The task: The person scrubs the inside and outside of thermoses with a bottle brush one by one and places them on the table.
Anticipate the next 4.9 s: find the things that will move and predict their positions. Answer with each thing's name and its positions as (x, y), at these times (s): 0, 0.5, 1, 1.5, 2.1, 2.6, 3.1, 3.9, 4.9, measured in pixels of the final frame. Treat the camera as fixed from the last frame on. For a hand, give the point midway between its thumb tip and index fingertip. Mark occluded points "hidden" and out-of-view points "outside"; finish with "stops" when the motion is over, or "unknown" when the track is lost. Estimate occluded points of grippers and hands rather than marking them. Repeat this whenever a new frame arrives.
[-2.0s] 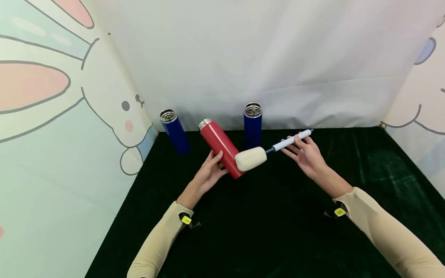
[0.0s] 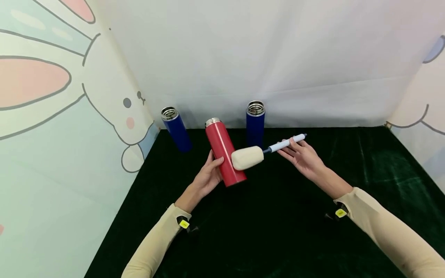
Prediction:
red thermos: (225, 151) (225, 152) (229, 153) (228, 158) (222, 150) (220, 152) (225, 154) (233, 158) (227, 154)
sponge bottle brush with light blue handle: (271, 149) (278, 156) (269, 142) (260, 121) (266, 144) (276, 158) (274, 159) (265, 124) (274, 145)
right hand: (294, 138) (300, 144) (291, 132) (285, 115) (289, 136) (299, 146) (295, 142) (286, 118) (298, 138)

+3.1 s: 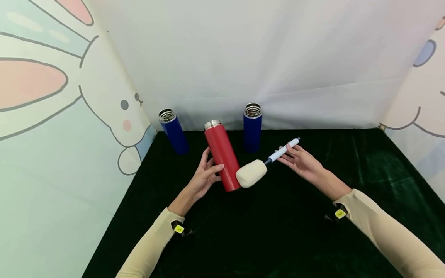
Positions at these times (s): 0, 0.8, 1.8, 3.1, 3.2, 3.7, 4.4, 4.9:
red thermos: (222, 155) (230, 160) (225, 156) (229, 159) (230, 160) (218, 154) (220, 155) (223, 157)
sponge bottle brush with light blue handle: (270, 160) (262, 126) (271, 147) (261, 130) (262, 126) (261, 149) (268, 160) (258, 137)
right hand: (291, 144) (283, 120) (294, 139) (281, 125) (280, 123) (280, 140) (283, 145) (277, 129)

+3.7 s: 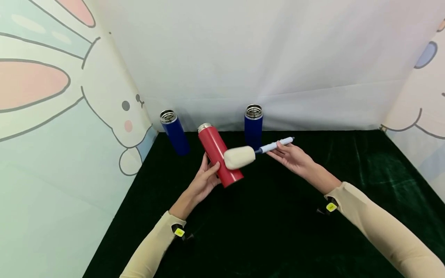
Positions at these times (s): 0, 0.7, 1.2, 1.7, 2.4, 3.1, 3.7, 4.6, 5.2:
red thermos: (219, 154) (220, 156) (224, 158) (223, 164) (217, 158) (225, 159) (229, 164) (219, 158) (228, 162)
sponge bottle brush with light blue handle: (261, 150) (268, 161) (259, 138) (256, 130) (264, 161) (261, 148) (257, 132) (270, 159) (260, 142)
left hand: (214, 154) (215, 157) (214, 159) (217, 162) (215, 158) (218, 160) (218, 162) (211, 157) (217, 160)
right hand: (281, 141) (284, 146) (278, 130) (275, 126) (280, 148) (277, 136) (278, 128) (286, 148) (279, 133)

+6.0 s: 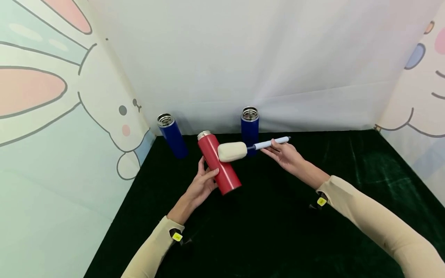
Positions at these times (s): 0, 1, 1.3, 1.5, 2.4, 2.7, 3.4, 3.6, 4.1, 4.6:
sponge bottle brush with light blue handle: (256, 147) (254, 138) (252, 130) (253, 131) (269, 154) (273, 157) (271, 162) (268, 155) (261, 136) (263, 130)
left hand: (211, 162) (215, 162) (216, 164) (217, 164) (216, 160) (216, 159) (215, 161) (218, 162) (219, 165) (219, 166)
right hand: (275, 140) (273, 131) (270, 125) (271, 125) (289, 145) (294, 148) (289, 149) (286, 143) (280, 128) (283, 123)

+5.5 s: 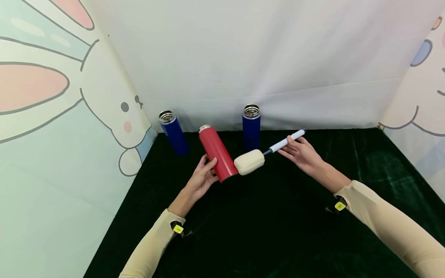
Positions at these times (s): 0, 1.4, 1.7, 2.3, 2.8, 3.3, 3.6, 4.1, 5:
red thermos: (218, 154) (216, 151) (220, 150) (217, 149) (220, 149) (215, 148) (211, 147) (208, 140) (208, 129)
sponge bottle brush with light blue handle: (271, 150) (275, 155) (268, 161) (273, 159) (264, 164) (276, 160) (281, 159) (288, 159) (296, 157)
left hand: (213, 155) (210, 152) (213, 150) (205, 148) (209, 148) (205, 148) (203, 148) (203, 141) (205, 130)
right hand: (293, 136) (296, 138) (288, 143) (293, 144) (286, 146) (299, 146) (304, 147) (311, 149) (320, 146)

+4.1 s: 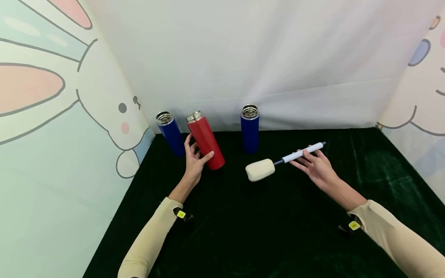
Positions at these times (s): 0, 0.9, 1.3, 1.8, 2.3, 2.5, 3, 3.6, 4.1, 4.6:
red thermos: (206, 141) (206, 129) stops
sponge bottle brush with light blue handle: (286, 159) (295, 158) (296, 156) (304, 154) (305, 154) (308, 154) (315, 151) (317, 148) (308, 142) (300, 130)
blue thermos: (250, 130) (250, 130) (250, 130) (250, 130) (250, 130) (250, 130) (249, 130) (237, 147) (223, 157) (224, 159)
left hand: (201, 142) (203, 131) (204, 135) (203, 142) (240, 136) (244, 133) (249, 131) (234, 148) (219, 162) (219, 165)
right hand: (310, 149) (319, 147) (320, 144) (329, 144) (330, 143) (332, 143) (344, 141) (345, 140) (337, 131) (329, 116)

